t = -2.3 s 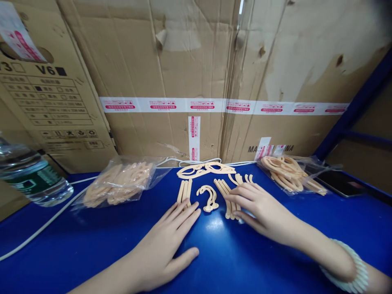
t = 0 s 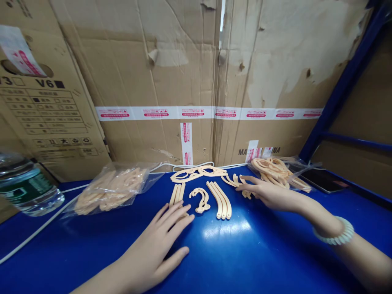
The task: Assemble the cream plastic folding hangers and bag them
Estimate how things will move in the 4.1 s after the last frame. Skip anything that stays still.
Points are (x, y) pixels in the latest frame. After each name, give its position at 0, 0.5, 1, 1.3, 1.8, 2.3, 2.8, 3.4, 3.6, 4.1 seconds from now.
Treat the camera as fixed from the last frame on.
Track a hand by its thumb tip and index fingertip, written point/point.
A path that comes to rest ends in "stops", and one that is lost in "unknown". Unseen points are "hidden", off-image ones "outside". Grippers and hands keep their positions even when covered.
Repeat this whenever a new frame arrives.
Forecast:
cream plastic folding hanger: (212, 171) (212, 171) (209, 170) (209, 167) (219, 239) (204, 233) (209, 228) (194, 283) (192, 289) outside
cream hanger end piece: hidden hidden hidden hidden hidden hidden hidden (245, 242) (247, 254) hidden
left hand: (184, 244)/(196, 219) (181, 249)/(200, 239) (180, 247)/(200, 233) (181, 247)/(200, 232) (193, 236)/(195, 211) (189, 231)/(189, 224) (191, 238)/(193, 244) (208, 257)/(207, 260) (208, 256)/(210, 272) (208, 257)/(199, 289)
right hand: (261, 193)/(236, 188) (227, 176)/(223, 170) (215, 172)/(217, 169) (214, 167)/(215, 166) (226, 204)/(224, 203) (222, 223)/(225, 224) (226, 215)/(233, 215) (218, 245)/(217, 252) (222, 250)/(212, 258) (233, 290)/(205, 282)

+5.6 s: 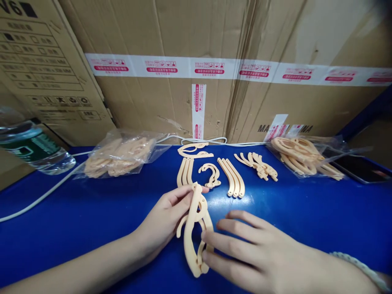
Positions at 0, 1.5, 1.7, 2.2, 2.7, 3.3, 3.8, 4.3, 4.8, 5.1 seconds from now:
cream plastic folding hanger: (196, 229) (204, 215) (204, 215) (198, 212) (198, 210) (198, 209) (203, 217) (200, 208) (204, 198) (211, 211)
cream curved hanger arm: hidden (258, 200) (258, 200) (266, 211) (246, 180) (243, 177) stops
left hand: (202, 190)/(207, 189) (213, 205)/(214, 208) (214, 205)/(214, 207) (204, 194)/(208, 203) (203, 194)/(207, 200) (200, 192)/(205, 196) (214, 216)/(215, 206) (200, 209)/(209, 199) (194, 204)/(205, 194) (199, 216)/(210, 204)
right hand: (230, 269)/(205, 258) (240, 228)/(232, 231) (240, 229)/(232, 232) (241, 230)/(239, 239) (257, 184)/(243, 190) (257, 185)/(245, 184) (241, 249)/(210, 235) (245, 238)/(220, 217) (242, 201)/(237, 195) (230, 216)/(233, 231)

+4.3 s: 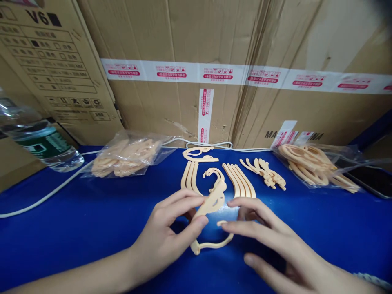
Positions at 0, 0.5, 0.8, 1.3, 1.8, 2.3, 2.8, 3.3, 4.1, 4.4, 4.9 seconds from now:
cream plastic folding hanger: (205, 215) (210, 204) (216, 218) (223, 236) (202, 249) (183, 227) (190, 226) (204, 239) (192, 223) (185, 217) (173, 191)
cream hanger end piece: hidden hidden (245, 231) (260, 275) (243, 252) (285, 165) (268, 170) hidden hidden hidden hidden
left hand: (205, 216)/(215, 206) (199, 210)/(210, 200) (204, 223)/(215, 211) (209, 240)/(212, 231) (211, 233)/(204, 243) (199, 194)/(201, 199) (199, 194)/(198, 198) (207, 207)/(204, 204) (222, 257)/(219, 263) (215, 260)/(213, 274) (203, 233)/(204, 242)
right hand: (252, 251)/(226, 226) (249, 210)/(244, 204) (236, 225)/(239, 242) (229, 242)/(231, 268) (241, 253)/(247, 277) (284, 167)/(272, 168) (286, 174)/(261, 167) (240, 277)/(220, 254) (233, 265)/(228, 259) (228, 277)/(224, 267) (239, 245)/(234, 235)

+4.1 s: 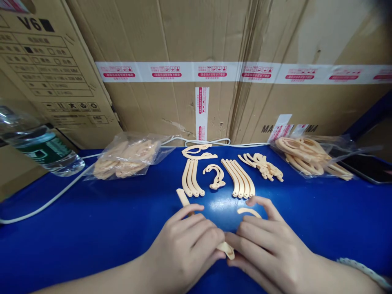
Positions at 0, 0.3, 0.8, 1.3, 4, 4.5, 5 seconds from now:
cream plastic folding hanger: (195, 217) (186, 216) (170, 197) (183, 189) (177, 177) (178, 192) (178, 192)
left hand: (224, 245)/(222, 251) (217, 249)/(216, 262) (205, 224)/(206, 232) (180, 197)/(189, 193) (190, 196)/(194, 194) (199, 158)/(200, 153) (205, 155)/(204, 151)
right hand: (234, 250)/(230, 247) (230, 262)/(226, 254) (239, 233)/(234, 224) (244, 216)/(238, 215) unknown

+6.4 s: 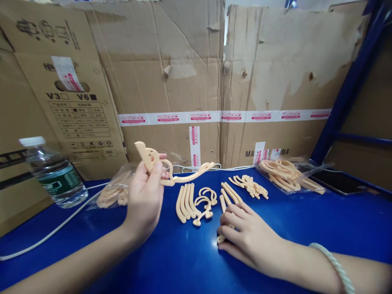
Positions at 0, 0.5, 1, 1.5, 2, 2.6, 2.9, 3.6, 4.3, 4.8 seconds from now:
cream plastic folding hanger: (170, 173) (175, 228) (178, 250) (183, 243) (199, 231) (214, 233) (207, 251) (196, 260) (202, 241) (201, 230)
cream hanger hook: (202, 209) (202, 209) (200, 202) (205, 194) stops
cream hanger end piece: hidden hidden hidden hidden hidden (246, 204) (247, 218) (269, 264) (257, 179) hidden
left hand: (164, 161)/(166, 156) (158, 206)/(160, 202) (164, 219)/(169, 215) (172, 213)/(174, 211) (184, 214)/(187, 212) (218, 225)/(219, 230) (220, 234)/(217, 247) (220, 235)/(215, 262) (210, 211)/(212, 215) (207, 213)/(208, 211)
right hand: (220, 243)/(220, 239) (221, 212)/(213, 207) (205, 209)/(206, 212) (210, 188)/(205, 187) (233, 224)/(230, 230) (225, 224)/(223, 222) (228, 226)/(223, 231) (235, 243)/(225, 251) (261, 179)/(251, 177) (235, 257)/(215, 255)

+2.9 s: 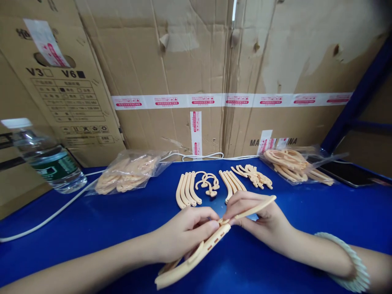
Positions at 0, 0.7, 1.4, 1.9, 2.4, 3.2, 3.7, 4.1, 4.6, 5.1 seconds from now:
cream plastic folding hanger: (207, 243) (196, 255) (202, 233) (202, 223) (207, 217) (204, 219) (201, 217) (201, 217) (195, 212) (204, 217)
cream hanger end piece: (252, 209) (277, 259) (261, 169) hidden hidden hidden hidden hidden hidden hidden
cream curved hanger arm: hidden hidden hidden hidden hidden (247, 199) (257, 181) (248, 186) (247, 185) (241, 184)
left hand: (222, 225)/(218, 237) (222, 226)/(215, 251) (211, 201)/(214, 205) (208, 203)/(209, 201) (213, 204)/(219, 199) (210, 202)/(210, 216) (207, 198)/(205, 211) (208, 198)/(203, 211) (199, 196)/(199, 205) (213, 204)/(213, 205)
right hand: (230, 217)/(224, 222) (239, 235)/(227, 243) (265, 169)/(254, 167) (238, 250)/(216, 247) (227, 259)/(216, 255) (230, 232)/(230, 238) (247, 197)/(237, 192) (252, 197)/(248, 202) (255, 196)/(245, 195) (245, 217)/(226, 207)

